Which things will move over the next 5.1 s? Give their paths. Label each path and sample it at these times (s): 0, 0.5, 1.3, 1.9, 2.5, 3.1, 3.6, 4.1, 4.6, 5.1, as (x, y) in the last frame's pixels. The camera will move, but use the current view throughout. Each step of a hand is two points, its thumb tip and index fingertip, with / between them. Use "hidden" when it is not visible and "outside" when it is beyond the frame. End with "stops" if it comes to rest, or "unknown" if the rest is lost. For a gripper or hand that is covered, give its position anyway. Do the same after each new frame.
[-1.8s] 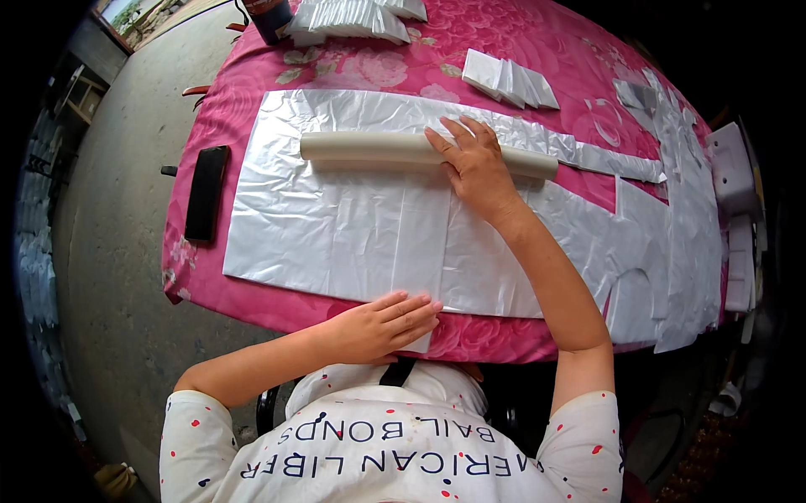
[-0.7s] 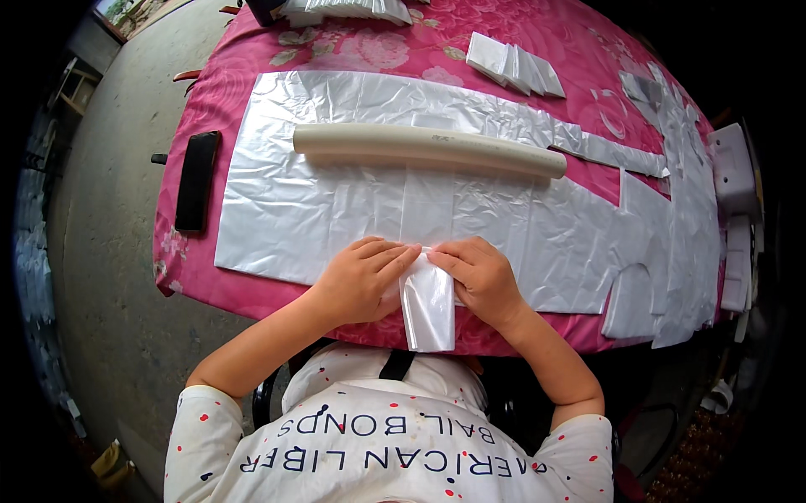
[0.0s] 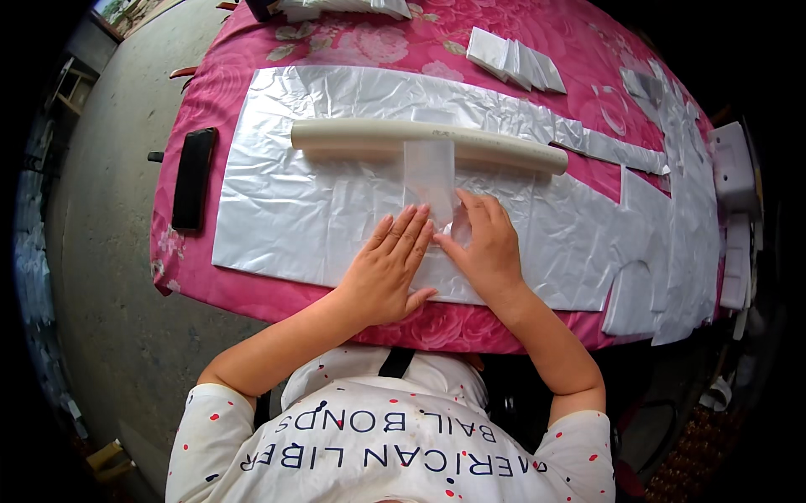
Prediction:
white plastic pipe: (431, 140) (431, 140) (431, 140) (431, 140) (431, 140) (431, 140) (431, 140) (431, 140) (429, 150) (488, 216)
white plastic bag: (428, 211) (433, 201) (431, 259) (435, 224) (438, 229) (398, 247) (325, 347) (551, 76) stops
left hand: (433, 289)/(427, 222) (410, 235)/(432, 201) (397, 299)/(423, 271) (410, 229)/(395, 182) (458, 280)/(440, 198) (337, 347)/(348, 342) (322, 351)/(330, 341) (337, 328)/(347, 321) (350, 315)/(362, 298) (482, 292)/(496, 222)
right hand: (446, 230)/(457, 202) (466, 218)/(438, 194) (449, 289)/(440, 275) (451, 232)/(453, 248) (451, 245)/(461, 252) (353, 270)/(363, 210) (336, 349)/(334, 323) (553, 74)/(556, 83) (519, 191)/(531, 163) (542, 277)/(562, 240)

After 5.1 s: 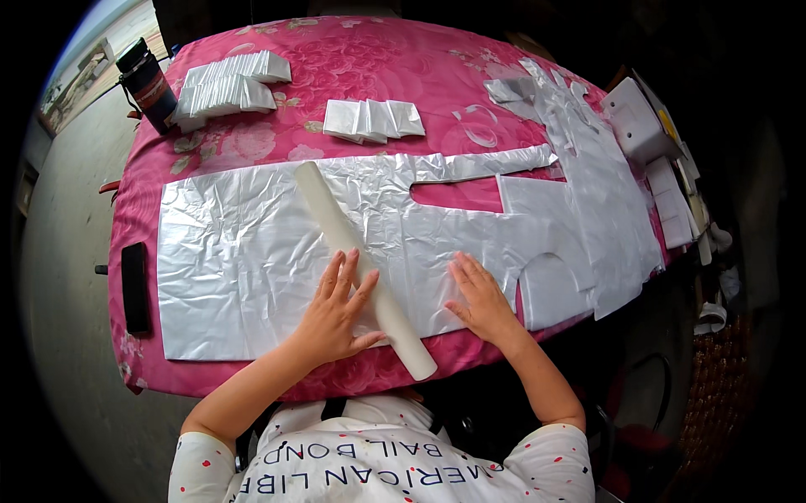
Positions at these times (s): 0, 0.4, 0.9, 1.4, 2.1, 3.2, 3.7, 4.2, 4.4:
white plastic pipe: (363, 270) (404, 282) (410, 278) (407, 274) (412, 279) (410, 280) stops
white plastic bag: (327, 258) (327, 258) (339, 255) (327, 264) (323, 257) (335, 256) (322, 247) (312, 250) (302, 251)
left hand: (385, 334)/(376, 272) (433, 347)/(430, 293) (441, 335)/(447, 286) (240, 292)/(243, 291) (398, 303)/(395, 259) (390, 298)/(386, 257) (401, 297)/(391, 256) (389, 281)/(382, 247) (349, 185)/(359, 184)
right hand: (445, 304)/(455, 265) (570, 257)/(574, 247) (516, 267)/(526, 271) (420, 363)/(446, 348) (411, 382)/(435, 374) (498, 143)/(490, 133) (225, 208)/(218, 179) (278, 320)/(262, 270) (409, 287)/(408, 249)

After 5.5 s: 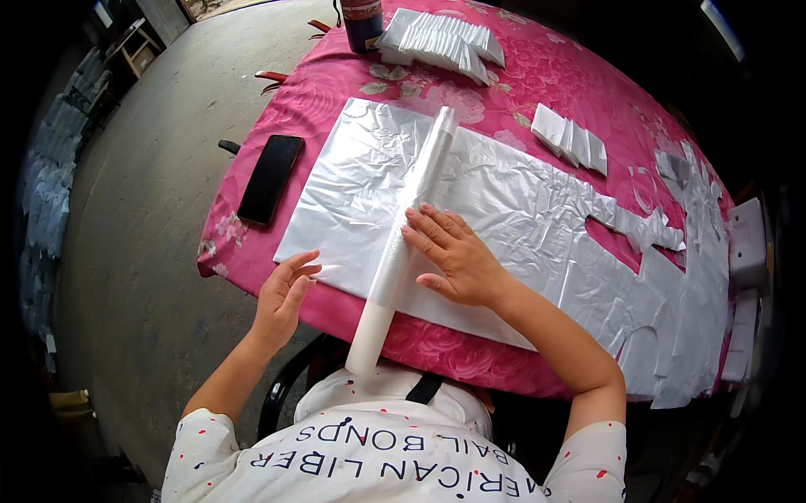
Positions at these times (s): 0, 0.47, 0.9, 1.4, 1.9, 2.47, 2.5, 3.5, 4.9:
white plastic pipe: (405, 233) (338, 202) (371, 209) (435, 220) (409, 303) (388, 325) (385, 327) (474, 281) (502, 259)
white plastic bag: (384, 207) (348, 177) (382, 178) (446, 190) (433, 273) (424, 292) (423, 292) (486, 257) (479, 270)
left hand: (305, 277)/(314, 254) (321, 317)/(291, 273) (309, 333)/(363, 311) (383, 358)/(416, 342) (370, 343)/(379, 358) (364, 375)/(369, 370) (364, 377)/(368, 369) (456, 305)/(480, 267) (457, 386)/(480, 341)
right hand: (412, 278)/(406, 229) (296, 207)/(295, 174) (369, 179)/(354, 168) (427, 200)/(420, 181) (493, 212)/(504, 200) (487, 233)/(485, 239) (485, 237)/(483, 242) (545, 186)/(543, 188) (528, 284)/(523, 255)

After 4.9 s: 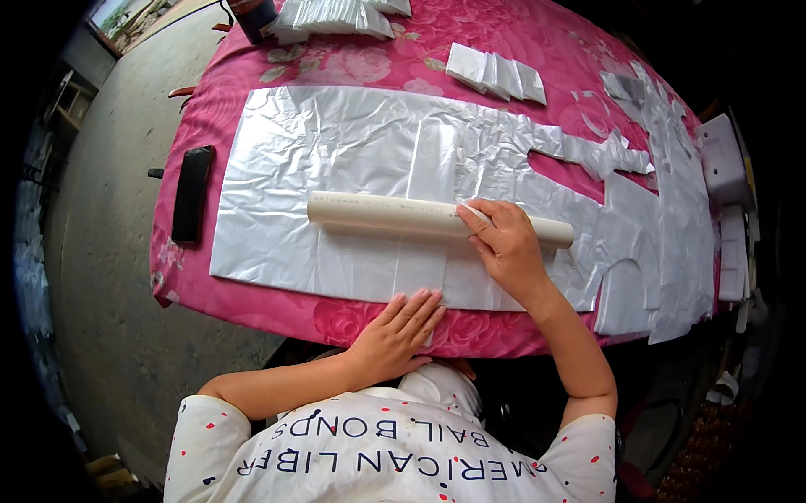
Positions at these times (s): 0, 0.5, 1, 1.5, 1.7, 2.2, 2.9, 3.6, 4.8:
white plastic pipe: (441, 218) (447, 148) stops
white plastic bag: (427, 233) (423, 248) (427, 257) (434, 233) (431, 214) (433, 215) (437, 235) (440, 246) (444, 227)
left hand: (428, 360)/(439, 310) (394, 351)/(411, 324) (405, 354)/(424, 285) (401, 259)/(398, 200) (428, 293)/(426, 223) (419, 282)/(425, 226) (406, 283)/(432, 256) (405, 284)/(435, 257) (463, 267)/(443, 193)
right hand: (477, 239)/(462, 209) (453, 257)/(429, 238) (443, 273)/(427, 257) (446, 233)/(450, 230) (443, 223)/(448, 236) (444, 253)/(434, 211) (458, 253)/(437, 239) (456, 275)/(451, 259) (455, 242)/(466, 243)

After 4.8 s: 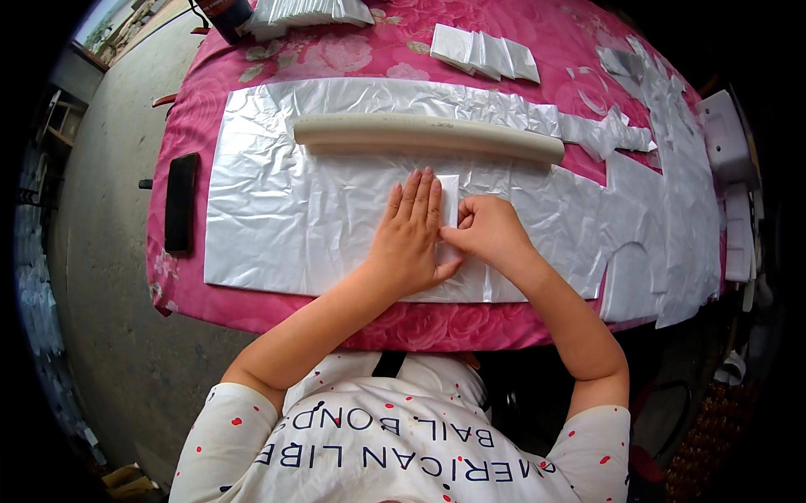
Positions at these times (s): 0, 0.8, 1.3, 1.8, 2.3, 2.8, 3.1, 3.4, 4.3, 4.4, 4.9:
white plastic bag: (436, 216) (365, 253) (311, 348) (526, 69) (491, 72) hidden hidden hidden hidden hidden hidden
small stack of folded white bags: (484, 53) (484, 53) (484, 53) (484, 53) (469, 67) (472, 63) (467, 62) (480, 49) (440, 206) (433, 203) (260, 65)
left hand: (458, 258)/(433, 182) (317, 346)/(330, 347) (313, 357)/(307, 354) (386, 90)/(382, 66) (466, 50)/(450, 58) (470, 51)/(452, 55) (466, 60)/(450, 64) (482, 53)/(457, 39) (426, 230)/(433, 184) (418, 227)/(426, 186) (270, 76)/(279, 70)
right hand: (448, 232)/(460, 232) (322, 275)/(330, 221) (307, 342)/(297, 313) (532, 66)/(531, 67) (480, 64)/(497, 68) (467, 64)/(495, 58) (470, 73)/(473, 67) (474, 68)/(482, 55) (424, 232)/(437, 175) (426, 231)/(429, 185) (309, 102)/(324, 58)

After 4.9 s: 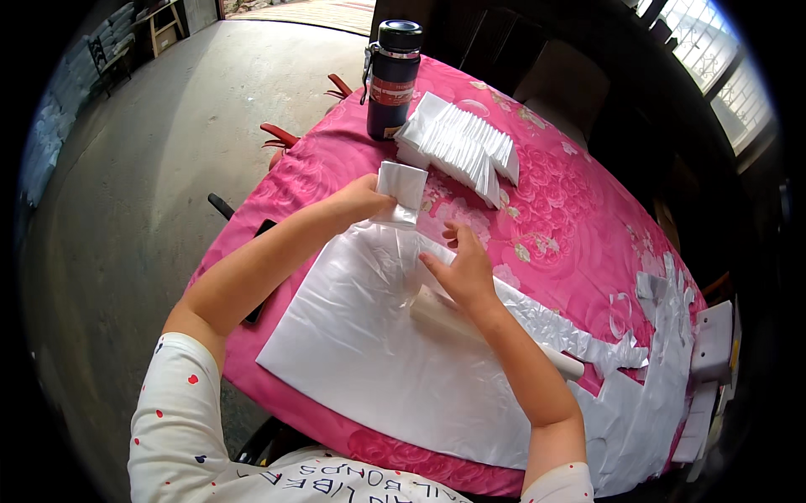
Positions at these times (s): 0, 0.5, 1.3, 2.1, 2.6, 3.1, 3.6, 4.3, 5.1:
white plastic pipe: (501, 337) (501, 337) (501, 337) (501, 337) (501, 337) (501, 337) (484, 338) (467, 333) (499, 421)
small stack of folded white bags: (399, 195) (397, 177) stops
left hand: (395, 203)/(403, 199) (390, 180)/(381, 169) (396, 164)/(402, 159) (376, 139)/(384, 153) (399, 148)/(394, 166) (386, 149)/(368, 144) (416, 333)/(427, 292) (405, 405)/(415, 365) (491, 457)/(515, 418)
right hand: (422, 258)/(449, 221) (389, 208)/(421, 174) (383, 209)/(426, 174) (375, 196)/(428, 169) (388, 195)/(424, 172) (417, 235)/(444, 200) (533, 384)/(542, 355) (489, 395)/(505, 366) (609, 436)/(615, 428)

